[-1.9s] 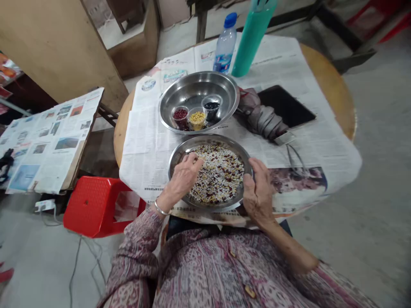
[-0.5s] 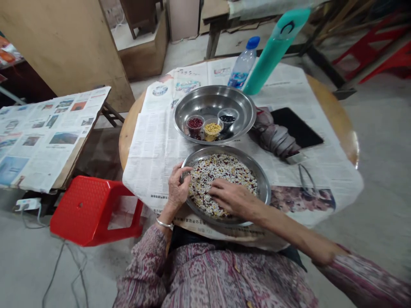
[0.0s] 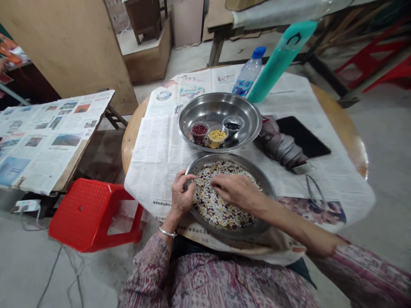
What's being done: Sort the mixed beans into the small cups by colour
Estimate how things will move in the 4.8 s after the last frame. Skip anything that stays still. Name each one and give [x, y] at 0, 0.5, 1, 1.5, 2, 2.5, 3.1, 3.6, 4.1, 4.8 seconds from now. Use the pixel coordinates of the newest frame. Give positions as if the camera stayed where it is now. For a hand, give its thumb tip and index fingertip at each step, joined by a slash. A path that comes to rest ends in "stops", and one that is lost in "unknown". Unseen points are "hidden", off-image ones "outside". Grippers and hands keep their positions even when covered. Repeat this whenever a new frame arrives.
pile of mixed beans: [225, 195] [227, 194] [227, 194] [227, 194] [227, 186] [224, 198] [224, 194] [228, 192] [222, 196] [230, 193]
pinch of red beans: [212, 185] [196, 132] [197, 131] [197, 130] hidden hidden hidden hidden hidden hidden
right hand: [213, 186]/[211, 189] [198, 131]/[196, 131] [199, 130]/[199, 131] [198, 131]/[198, 131] [207, 210]/[205, 214] [208, 176]/[205, 170] [225, 192]/[217, 190] [209, 195]/[202, 194] [223, 173]/[216, 171] [221, 212]/[212, 213]

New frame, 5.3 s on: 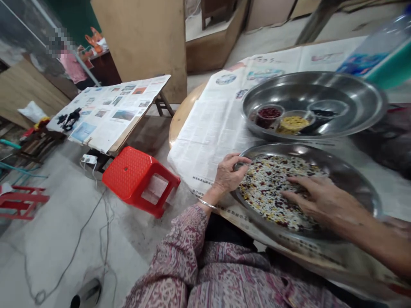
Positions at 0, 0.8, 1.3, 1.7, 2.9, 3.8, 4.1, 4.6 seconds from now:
pile of mixed beans: [283, 190] [279, 189] [283, 190] [293, 181] [289, 187] [289, 187] [290, 183] [282, 192]
pinch of yellow beans: hidden hidden hidden hidden [290, 117] [299, 113] hidden hidden
right hand: [285, 191]/[282, 185] [280, 187]/[278, 184] [298, 171]/[289, 166] [247, 187]/[243, 182] [295, 118]/[291, 116] [301, 115]/[295, 115] [274, 201]/[266, 204] [277, 165]/[274, 160]

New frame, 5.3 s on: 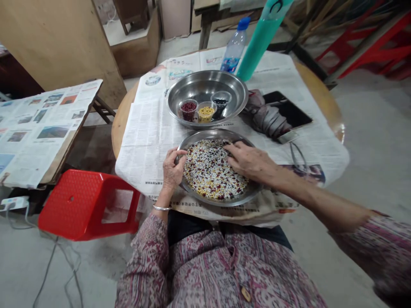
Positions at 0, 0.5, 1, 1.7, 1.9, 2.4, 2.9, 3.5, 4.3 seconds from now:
left hand: [184, 157]/[187, 155] [184, 157]/[187, 155] [184, 156]/[187, 155] [183, 156]/[187, 155] [184, 156]/[187, 155] [183, 156]/[187, 155] [181, 156]/[184, 154] [213, 192]/[221, 175] [214, 178]/[210, 162]
right hand: [228, 157]/[222, 153] [229, 189]/[227, 197] [210, 154]/[208, 150] [199, 155]/[193, 155] [197, 160]/[193, 157] [207, 184]/[201, 187] [213, 178]/[206, 176] [248, 174]/[242, 161] [253, 170]/[247, 155]

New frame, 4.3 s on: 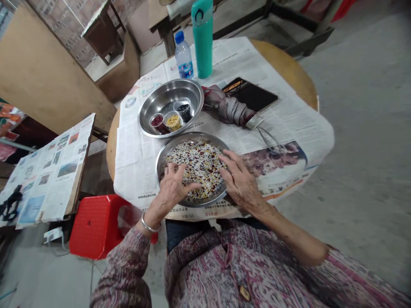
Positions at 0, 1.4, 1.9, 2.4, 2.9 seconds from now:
left hand: [195, 182]/[189, 168] [196, 157]/[198, 155] [212, 182]/[217, 175] [188, 174]/[180, 161] [215, 163]/[217, 156]

